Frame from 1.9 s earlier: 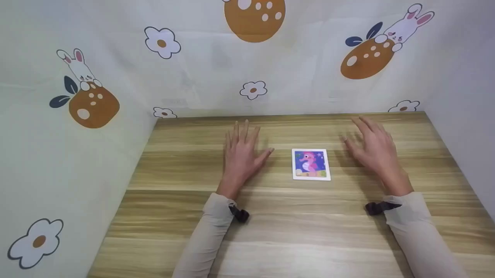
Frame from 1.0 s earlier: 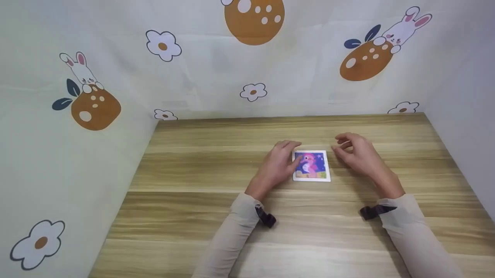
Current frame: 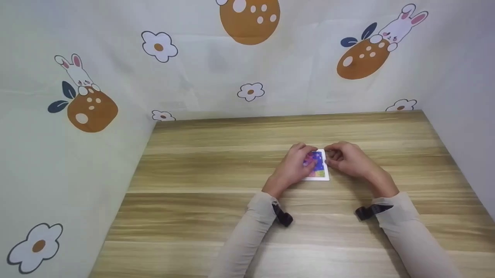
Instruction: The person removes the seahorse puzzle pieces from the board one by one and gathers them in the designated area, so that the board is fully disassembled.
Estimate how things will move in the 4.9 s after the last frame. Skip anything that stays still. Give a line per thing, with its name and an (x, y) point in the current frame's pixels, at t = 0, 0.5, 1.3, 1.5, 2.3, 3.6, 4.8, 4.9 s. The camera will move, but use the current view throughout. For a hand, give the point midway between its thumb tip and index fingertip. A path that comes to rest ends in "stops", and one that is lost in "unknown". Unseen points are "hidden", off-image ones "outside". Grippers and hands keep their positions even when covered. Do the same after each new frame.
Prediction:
right hand: (323, 158) (323, 158) (323, 159) (323, 158) (323, 158) (316, 166) stops

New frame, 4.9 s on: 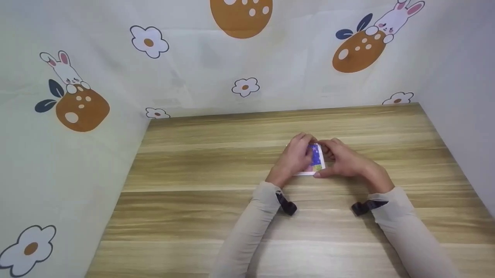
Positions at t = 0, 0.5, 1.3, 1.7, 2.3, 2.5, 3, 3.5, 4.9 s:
blue puzzle piece with white spots: (315, 150) (314, 149) (313, 149) (311, 147) (300, 144) (293, 146) (281, 150) (281, 151) (277, 150)
left hand: (310, 149) (311, 151) (310, 150) (308, 148) (297, 146) (290, 147) (277, 151) (277, 152) (283, 149)

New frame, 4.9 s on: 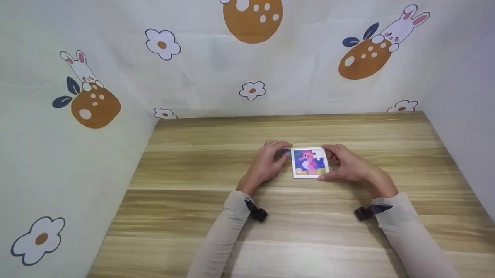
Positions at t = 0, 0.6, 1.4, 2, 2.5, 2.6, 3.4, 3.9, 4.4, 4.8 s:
left hand: (287, 152) (301, 157) (307, 159) (308, 160) (306, 157) stops

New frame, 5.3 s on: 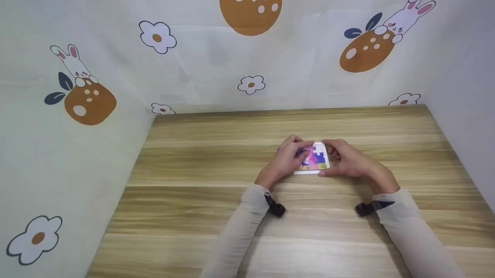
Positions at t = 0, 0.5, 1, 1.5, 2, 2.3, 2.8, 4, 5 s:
pink seahorse head puzzle piece: (309, 149) (309, 149) (309, 149) (309, 149) (308, 148) (308, 148) (308, 148) (308, 148) (297, 143)
left hand: (308, 150) (308, 150) (308, 150) (307, 150) (307, 149) (304, 151) (305, 151) (307, 150) (295, 145)

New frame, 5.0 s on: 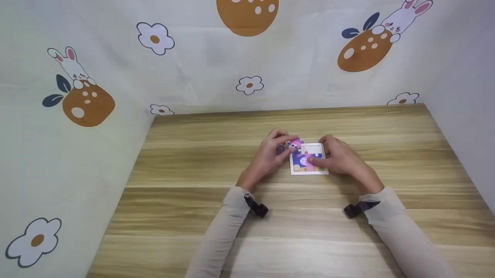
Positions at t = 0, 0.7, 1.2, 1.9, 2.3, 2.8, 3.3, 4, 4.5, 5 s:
pink seahorse head puzzle piece: (295, 144) (281, 145) (274, 146) (269, 150) (270, 153) (270, 151) (271, 148) (272, 147) hidden hidden
left hand: (294, 145) (277, 147) (271, 147) (268, 152) (269, 155) (268, 153) (269, 150) (269, 147) (285, 151) (296, 155)

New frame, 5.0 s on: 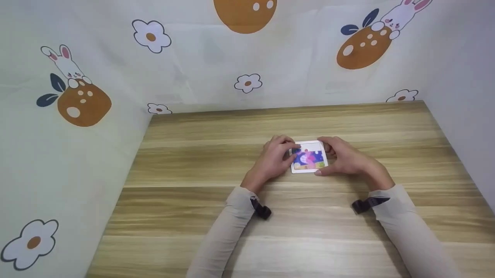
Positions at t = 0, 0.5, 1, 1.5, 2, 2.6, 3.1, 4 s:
blue and green puzzle piece: (295, 150) (295, 150) (295, 150) (295, 150) (296, 149) (295, 147) (294, 148) (282, 144)
left hand: (296, 153) (297, 154) (296, 155) (297, 154) (294, 153) (295, 150) (294, 150) (278, 145)

